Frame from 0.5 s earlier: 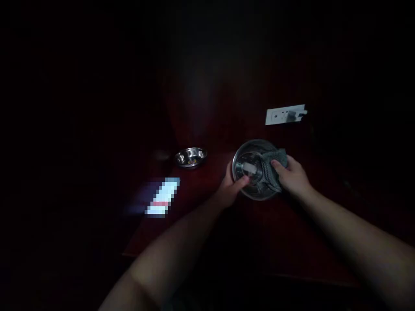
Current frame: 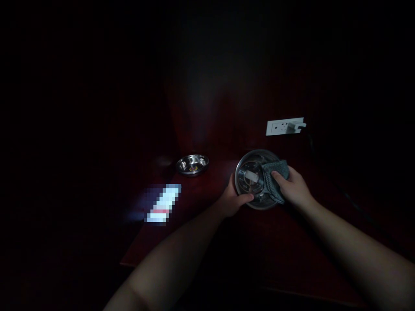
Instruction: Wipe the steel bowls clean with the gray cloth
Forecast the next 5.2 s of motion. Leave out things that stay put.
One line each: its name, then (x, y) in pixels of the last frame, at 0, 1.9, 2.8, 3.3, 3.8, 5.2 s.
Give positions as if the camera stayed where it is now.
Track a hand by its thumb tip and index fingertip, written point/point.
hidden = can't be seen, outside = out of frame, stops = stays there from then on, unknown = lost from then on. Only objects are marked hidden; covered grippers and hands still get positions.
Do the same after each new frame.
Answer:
large steel bowl: (258, 179) (253, 180) (256, 185) (258, 182) (265, 187) (260, 185)
gray cloth: (274, 179) (274, 181) (259, 179) (253, 203) (253, 187) (255, 191)
left hand: (255, 198)/(244, 170) (246, 191)/(242, 173) (245, 189)/(242, 175) (245, 183)/(244, 172) (253, 182)/(248, 171) (250, 183)/(244, 170)
right hand: (272, 172)/(271, 169) (276, 168)/(273, 172) (263, 185)/(260, 184) (251, 201)/(247, 202) (252, 196)/(245, 181) (260, 186)/(259, 192)

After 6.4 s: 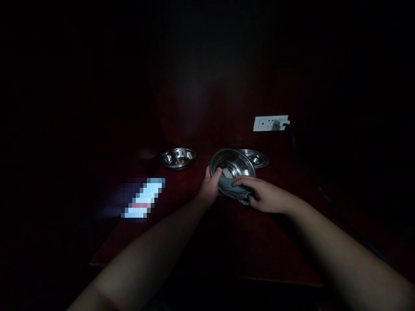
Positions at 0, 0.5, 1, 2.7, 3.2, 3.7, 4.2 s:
large steel bowl: (233, 173) (231, 172) (235, 174) (241, 170) (243, 173) (245, 175) (238, 172)
gray cloth: (235, 187) (233, 178) (238, 175) (227, 192) (238, 169) (238, 174) (234, 195)
left hand: (220, 167)/(218, 164) (219, 165)/(216, 163) (219, 166)/(218, 165) (219, 169)/(227, 169) unknown
right hand: (251, 198)/(231, 187) (245, 185)/(245, 184) (253, 170)/(255, 170) (225, 207)/(219, 179) (232, 187)/(230, 165) (241, 180)/(241, 162) (236, 189)/(236, 186)

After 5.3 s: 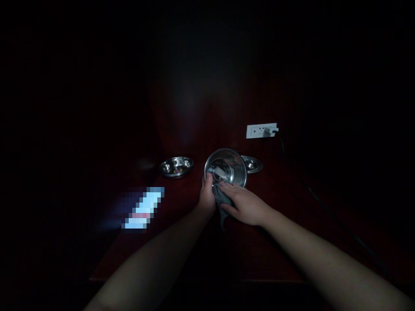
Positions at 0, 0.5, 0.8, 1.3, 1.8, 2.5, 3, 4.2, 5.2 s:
gray cloth: (222, 201) (228, 189) (229, 191) (224, 199) (225, 192) (221, 198) (222, 195) (226, 191) (229, 190)
right hand: (222, 206)/(218, 187) (225, 197)/(228, 181) (224, 204)/(224, 183) (222, 215)/(218, 191) (223, 200)/(225, 185) (229, 209)/(218, 190) (231, 198)/(220, 191) (234, 201)/(223, 184) (225, 200)/(227, 183)

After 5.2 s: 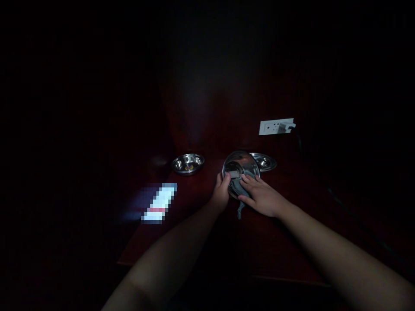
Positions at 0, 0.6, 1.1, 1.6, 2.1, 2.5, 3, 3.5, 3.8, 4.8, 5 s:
gray cloth: (241, 187) (238, 186) (237, 189) (242, 185) (241, 187) (242, 187) (236, 195) (243, 186) (242, 187) (245, 184) (246, 185)
left hand: (228, 173)/(229, 171) (227, 180)/(226, 172) (232, 181)/(229, 172) (236, 185)/(233, 175) (232, 181)/(232, 175) (233, 184)/(231, 175) (229, 175)/(230, 170) (231, 180)/(231, 172) (231, 181)/(231, 172) (233, 177)/(237, 176) (236, 179)/(235, 174)
right hand: (237, 198)/(238, 181) (236, 200)/(235, 179) (235, 201)/(233, 180) (236, 195)/(238, 175) (244, 189)/(237, 174) (243, 193)/(236, 185) (240, 199)/(230, 187) (243, 192)/(237, 181) (243, 196)/(235, 189) (245, 192)/(238, 180) (245, 194)/(238, 180)

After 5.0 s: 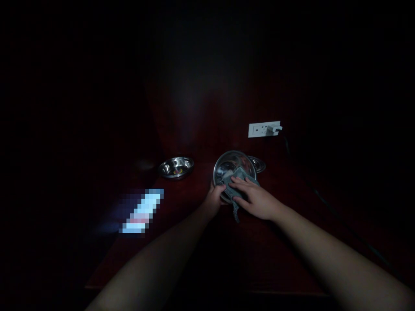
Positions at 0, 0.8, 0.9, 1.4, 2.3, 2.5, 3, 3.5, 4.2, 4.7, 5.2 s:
gray cloth: (235, 189) (230, 203) (230, 201) (236, 191) (231, 196) (232, 193) (230, 199) (230, 201) (228, 197) (229, 196) (232, 189)
left hand: (225, 183)/(224, 178) (223, 179)/(226, 174) (224, 178)/(226, 174) (228, 182)/(225, 175) (230, 190)/(227, 175) (230, 189)/(226, 173) (225, 181)/(224, 174) (223, 175)/(227, 172) (220, 173)/(236, 175) (219, 176)/(232, 178) (226, 179)/(231, 179)
right hand: (235, 198)/(228, 184) (233, 215)/(222, 188) (233, 212)/(222, 189) (234, 211)/(226, 189) (238, 199)/(227, 187) (236, 202)/(227, 185) (234, 207)/(222, 188) (234, 205)/(223, 188) (232, 203)/(223, 186) (232, 202)/(224, 184) (233, 199)/(229, 178)

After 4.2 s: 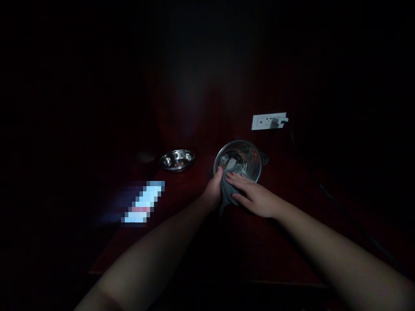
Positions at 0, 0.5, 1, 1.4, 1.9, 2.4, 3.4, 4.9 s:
large steel bowl: (237, 166) (237, 168) (238, 170) (242, 173) (244, 174) (247, 176) (246, 178) (242, 171)
gray cloth: (228, 190) (230, 189) (233, 182) (238, 180) (237, 177) (238, 178) (246, 194) (237, 180)
left hand: (221, 166)/(237, 168) (220, 169)/(233, 172) (227, 172)/(232, 172) (234, 184)/(233, 179) (235, 188)/(234, 179) (236, 191)/(238, 181) (237, 190)/(240, 181) (239, 188)/(231, 173)
right hand: (233, 196)/(223, 179) (233, 196)/(225, 178) (234, 192)/(230, 172) (236, 189)/(234, 168) (236, 189)/(237, 164) (237, 191)/(235, 165) (238, 190)/(231, 193) (241, 184)/(237, 184)

